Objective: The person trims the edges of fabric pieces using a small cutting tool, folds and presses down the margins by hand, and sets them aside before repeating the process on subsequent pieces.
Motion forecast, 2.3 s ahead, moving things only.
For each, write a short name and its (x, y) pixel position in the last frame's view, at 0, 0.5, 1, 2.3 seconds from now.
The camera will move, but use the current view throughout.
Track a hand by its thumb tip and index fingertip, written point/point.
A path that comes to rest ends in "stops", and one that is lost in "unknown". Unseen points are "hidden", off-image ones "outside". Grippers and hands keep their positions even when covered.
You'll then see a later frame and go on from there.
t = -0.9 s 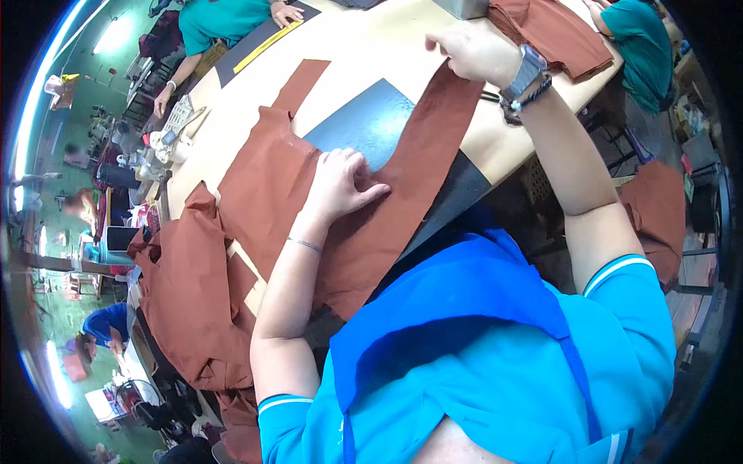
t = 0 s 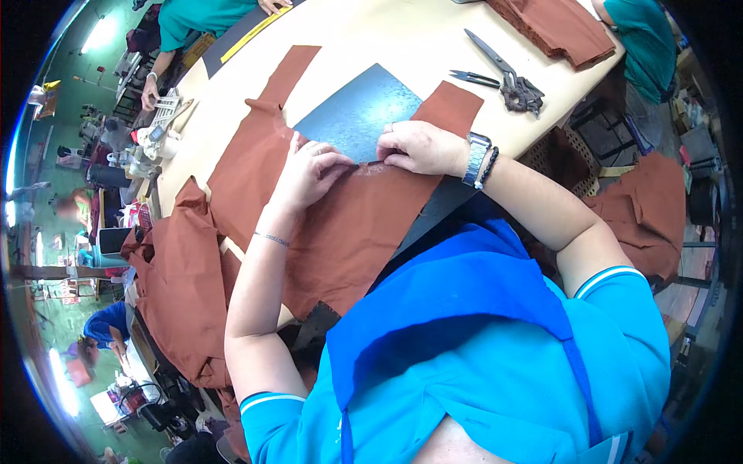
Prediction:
rust-brown fabric piece: (331, 220) (326, 219) (324, 218) (326, 205)
left hand: (345, 167)/(348, 167) (333, 171)/(346, 170) (321, 165)/(331, 162) (305, 200)/(277, 178)
right hand: (387, 162)/(383, 157) (394, 173)/(386, 166) (383, 182)/(369, 166) (414, 104)/(409, 104)

